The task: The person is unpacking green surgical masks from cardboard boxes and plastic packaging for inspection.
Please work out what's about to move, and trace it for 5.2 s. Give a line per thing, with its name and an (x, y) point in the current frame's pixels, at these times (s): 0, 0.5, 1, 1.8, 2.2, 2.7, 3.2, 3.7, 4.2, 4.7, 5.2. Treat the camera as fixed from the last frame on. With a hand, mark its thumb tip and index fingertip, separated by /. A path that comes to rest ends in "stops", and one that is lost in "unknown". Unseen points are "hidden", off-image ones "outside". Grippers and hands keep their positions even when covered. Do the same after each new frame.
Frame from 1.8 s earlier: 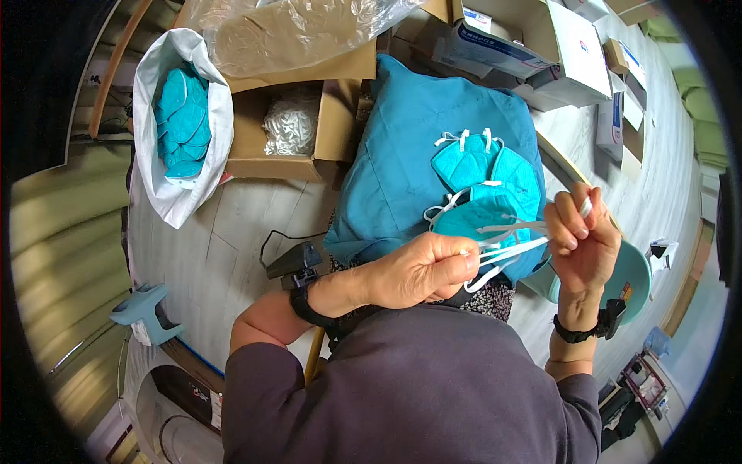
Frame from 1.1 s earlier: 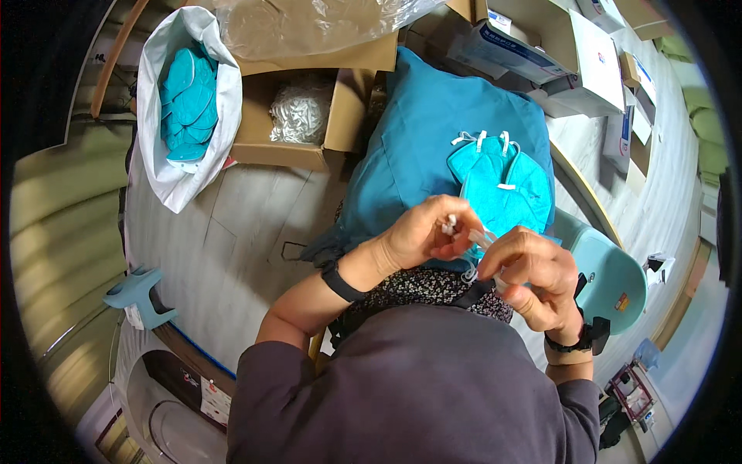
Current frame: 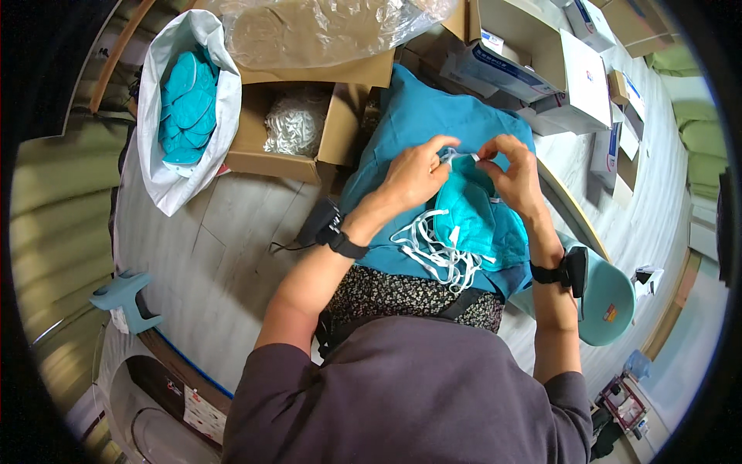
teal folded mask: (466, 172) (483, 123) (502, 130) (513, 132) (521, 136) (523, 140) (555, 162) (497, 197) (488, 179) (517, 254) (476, 200)
left hand: (447, 168)/(453, 149) (463, 123)/(458, 113) (466, 131)/(459, 125) (487, 169)/(486, 156) (488, 179)/(488, 183) (481, 151)/(484, 148) (335, 166)/(390, 191) (480, 169)/(488, 203) (499, 214)/(480, 244) (478, 285)/(450, 303) (486, 219)/(491, 247)
right hand: (482, 164)/(485, 157) (504, 98)/(508, 81) (526, 104)/(513, 106) (531, 102)/(520, 110) (537, 106)/(525, 115) (536, 110)/(527, 119) (552, 136)/(541, 143) (506, 170)/(505, 127) (542, 192)/(528, 207) (612, 218)/(601, 231) (587, 205)/(564, 229)

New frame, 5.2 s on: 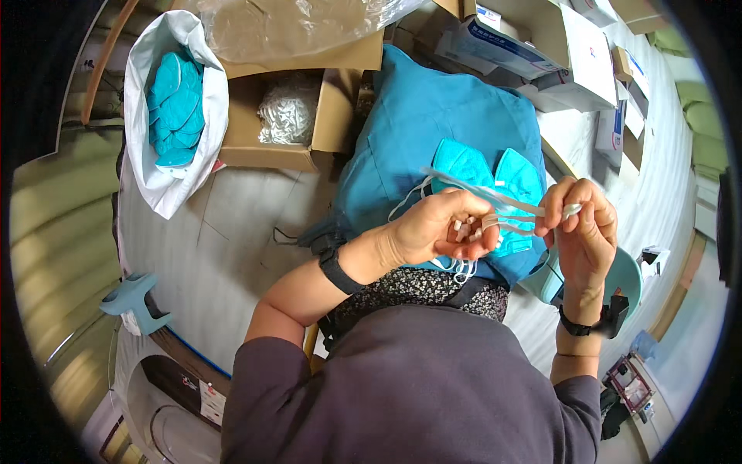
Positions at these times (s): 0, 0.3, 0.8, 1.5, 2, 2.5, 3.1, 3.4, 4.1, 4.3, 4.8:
teal folded mask: (475, 193) (495, 174) (518, 188) (523, 188) (512, 190) (516, 153) (549, 199) (541, 218) (527, 152) (520, 157) (490, 122)
left hand: (487, 211)/(493, 240) (481, 194)/(507, 206) (353, 131)/(362, 132) (368, 113)/(366, 115) (498, 176)/(476, 169) (515, 120)/(526, 131) (527, 183)/(519, 166) (523, 203)/(523, 189) (510, 176)/(503, 160) (505, 181)/(501, 175) (501, 154)/(500, 145)
right hand: (596, 200)/(570, 223) (614, 193)/(584, 212) (484, 225)/(486, 219) (485, 227)/(488, 219) (465, 252)/(464, 233) (609, 218)/(616, 203) (539, 200)/(552, 184) (554, 185)/(558, 180) (519, 199)/(512, 198) (523, 200)/(522, 192) (540, 166)/(530, 166)

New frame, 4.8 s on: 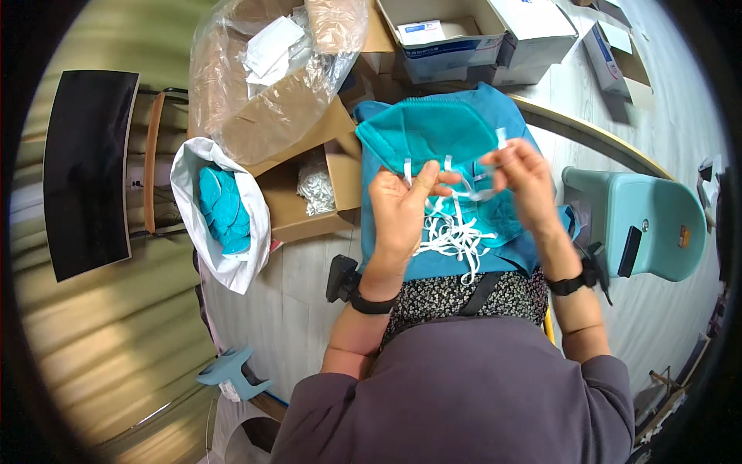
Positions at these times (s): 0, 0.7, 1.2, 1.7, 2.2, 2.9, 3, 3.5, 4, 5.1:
teal folded mask: (433, 182) (433, 182) (433, 182) (433, 182) (433, 182) (433, 182) (433, 182) (368, 146) (417, 151) (381, 184)
teal folded mask: (427, 137) (435, 132) (443, 158) (441, 150) (373, 205) hidden hidden hidden hidden hidden
white elastic straps: hidden hidden (502, 152) (457, 166) (480, 128) (478, 132) stops
white elastic straps: hidden hidden hidden hidden hidden hidden hidden (414, 191) (428, 210) (429, 179)
left hand: (438, 161)/(438, 153) (443, 173)/(438, 158) (450, 189)/(441, 197) (435, 184)/(429, 183) (361, 215)/(367, 220) (415, 172)/(405, 158) (435, 166)/(426, 143) (363, 153)/(357, 154) (420, 181)/(408, 176) (397, 201)/(385, 181)
right hand: (504, 147)/(496, 152) (461, 170)/(465, 164) (529, 117)/(534, 122) (452, 173)/(459, 167) (489, 127)/(497, 130) (505, 133)/(508, 143) (500, 142)/(505, 151) (445, 197)/(452, 179) (427, 184)/(433, 178) (455, 161)/(447, 156)

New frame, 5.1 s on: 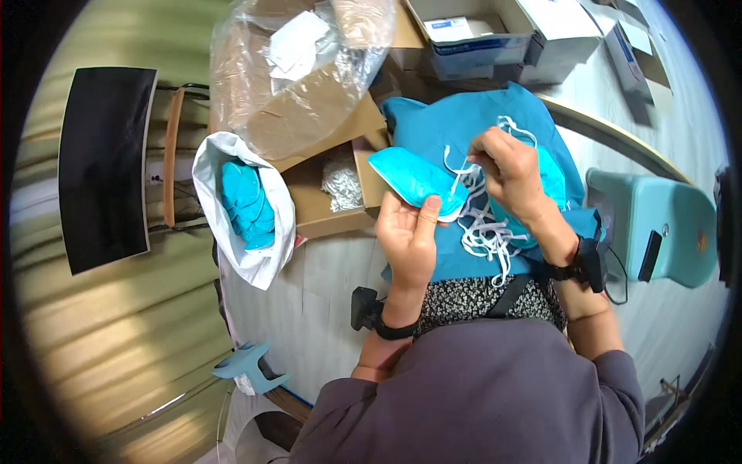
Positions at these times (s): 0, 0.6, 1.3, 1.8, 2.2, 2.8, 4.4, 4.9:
teal folded mask: (417, 181) (472, 176) (449, 197) (412, 165) (419, 184) (406, 228) (467, 285) (451, 283)
teal folded mask: (545, 186) (545, 186) (545, 186) (545, 186) (545, 186) (545, 186) (472, 182) (429, 171)
white elastic straps: (464, 176) (462, 168) (482, 185) (457, 178) (456, 172) (461, 147) stops
left hand: (433, 198)/(420, 178) (433, 198)/(411, 174) (439, 204)/(437, 203) (400, 190)/(404, 188) (413, 207)/(406, 211) (378, 220)/(386, 210) (475, 217)/(471, 219) (444, 195)/(448, 197)
right hand: (488, 159)/(481, 153) (478, 168)/(475, 162) (469, 151)/(484, 151) (439, 203)/(443, 190) (462, 179)/(456, 168) (545, 192)/(558, 179) (521, 143)/(526, 138) (470, 209)/(474, 202)

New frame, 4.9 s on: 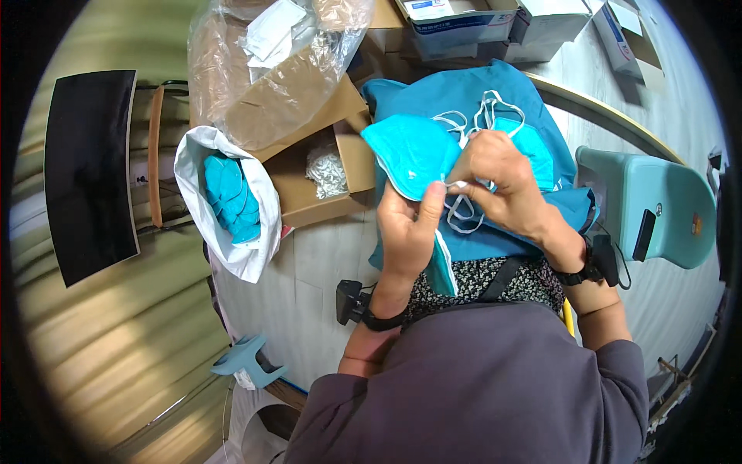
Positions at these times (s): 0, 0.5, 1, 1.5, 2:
teal folded mask: (441, 269) (421, 277) (427, 268) (433, 271) (418, 282)
teal folded mask: (413, 153) (417, 183) (441, 170) (442, 194) (421, 194)
left hand: (429, 177)/(434, 179) (399, 191)/(425, 207) (426, 194)/(420, 200) (434, 195)/(429, 202) (396, 201)/(397, 212)
right hand: (457, 191)/(462, 184) (475, 166)/(457, 109) (449, 155)/(451, 135) (443, 184)/(452, 172) (486, 114)/(482, 106)

